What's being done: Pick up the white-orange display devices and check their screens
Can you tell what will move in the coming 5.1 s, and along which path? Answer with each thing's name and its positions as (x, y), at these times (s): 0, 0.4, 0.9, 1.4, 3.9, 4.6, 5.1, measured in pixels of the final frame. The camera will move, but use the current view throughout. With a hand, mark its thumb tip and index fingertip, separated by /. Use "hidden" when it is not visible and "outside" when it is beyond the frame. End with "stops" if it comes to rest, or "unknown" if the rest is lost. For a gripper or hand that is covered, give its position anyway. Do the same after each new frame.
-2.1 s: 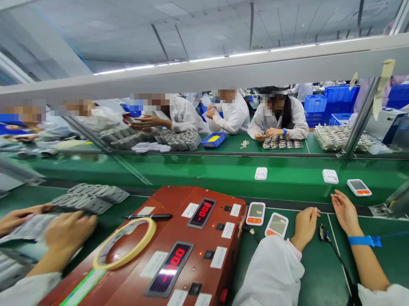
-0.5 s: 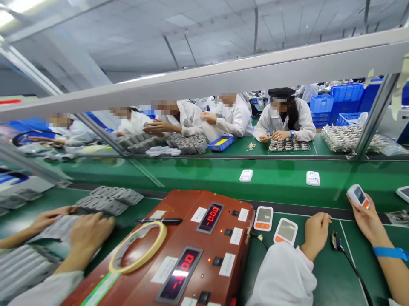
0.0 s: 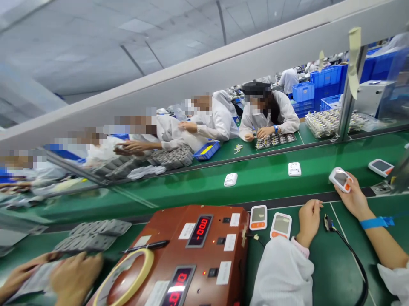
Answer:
white-orange display device: (341, 179) (329, 184) (328, 185) (327, 186) hidden hidden hidden
white-orange display device: (381, 167) (381, 167) (381, 167) (381, 167) (381, 167) (277, 190) (319, 186)
left hand: (316, 201)/(324, 204) (316, 200)/(323, 203) (316, 200)/(323, 203) (316, 200)/(323, 203) (317, 203)/(325, 206) (317, 207)/(323, 206) (315, 200)/(317, 197)
right hand: (346, 178)/(346, 174) (334, 183)/(332, 176) (334, 184)/(331, 177) (333, 184)/(330, 177) (360, 191)/(357, 184) (290, 185)/(289, 180) (330, 185)/(327, 178)

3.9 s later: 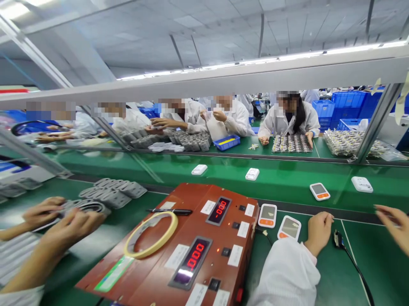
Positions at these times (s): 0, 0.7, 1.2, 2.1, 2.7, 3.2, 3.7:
white-orange display device: (320, 191) (300, 192) (338, 199) (335, 204) stops
left hand: (329, 216)/(336, 221) (328, 221)/(333, 222) (327, 213)/(329, 210) (324, 208)/(328, 213) stops
right hand: (377, 214)/(374, 208) (303, 193)/(302, 188) (345, 202)/(341, 195) (340, 204)/(335, 194) stops

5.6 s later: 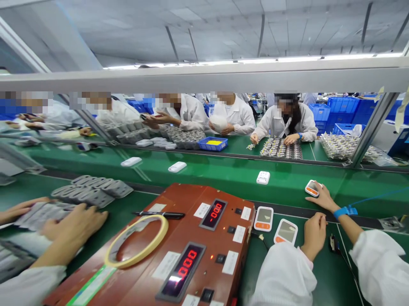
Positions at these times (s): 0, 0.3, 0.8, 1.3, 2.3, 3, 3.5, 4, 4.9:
white-orange display device: (313, 189) (308, 189) (333, 219) (339, 207) (350, 209) (350, 209) (350, 209) (350, 209) (407, 236)
left hand: (323, 217)/(329, 218) (324, 217)/(329, 218) (320, 214)/(321, 208) (328, 216)/(318, 209) (321, 210)/(323, 211) (321, 210)/(324, 212) (321, 210)/(323, 211) (321, 210)/(323, 211) (321, 212)/(326, 214)
right hand: (306, 197)/(313, 183) (307, 194)/(309, 185) (336, 228)/(334, 211) (340, 218)/(335, 207) (339, 214)/(334, 203) (340, 215)/(333, 204) (339, 215)/(333, 204) (340, 215)/(334, 204) (399, 238)/(394, 229)

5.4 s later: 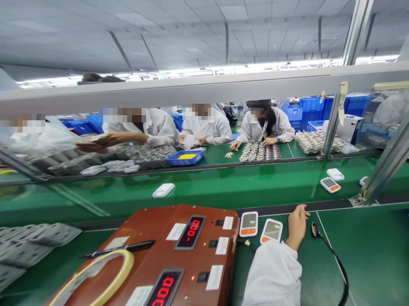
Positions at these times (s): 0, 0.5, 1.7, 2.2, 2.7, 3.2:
white-orange display device: (330, 184) (330, 184) (311, 198) (316, 200) stops
left hand: (302, 206)/(307, 206) (302, 206)/(309, 208) (300, 206)/(300, 200) (300, 204)/(303, 207) stops

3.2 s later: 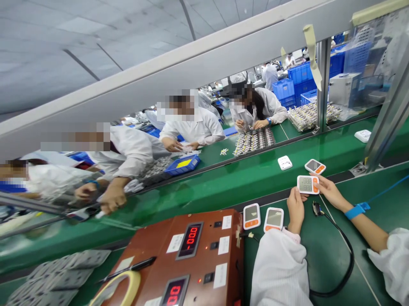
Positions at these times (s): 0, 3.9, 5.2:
white-orange display device: (315, 167) (269, 180) (313, 181)
left hand: (297, 187)/(303, 188) (305, 195)/(309, 194) (304, 188)/(310, 195)
right hand: (314, 183)/(309, 172) (271, 183)/(271, 180) (318, 179)/(312, 178)

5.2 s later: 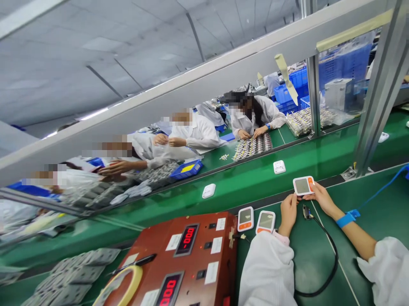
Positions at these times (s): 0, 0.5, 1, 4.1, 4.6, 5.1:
white-orange display device: hidden (401, 131) (401, 131) (401, 131) (335, 151) (326, 151)

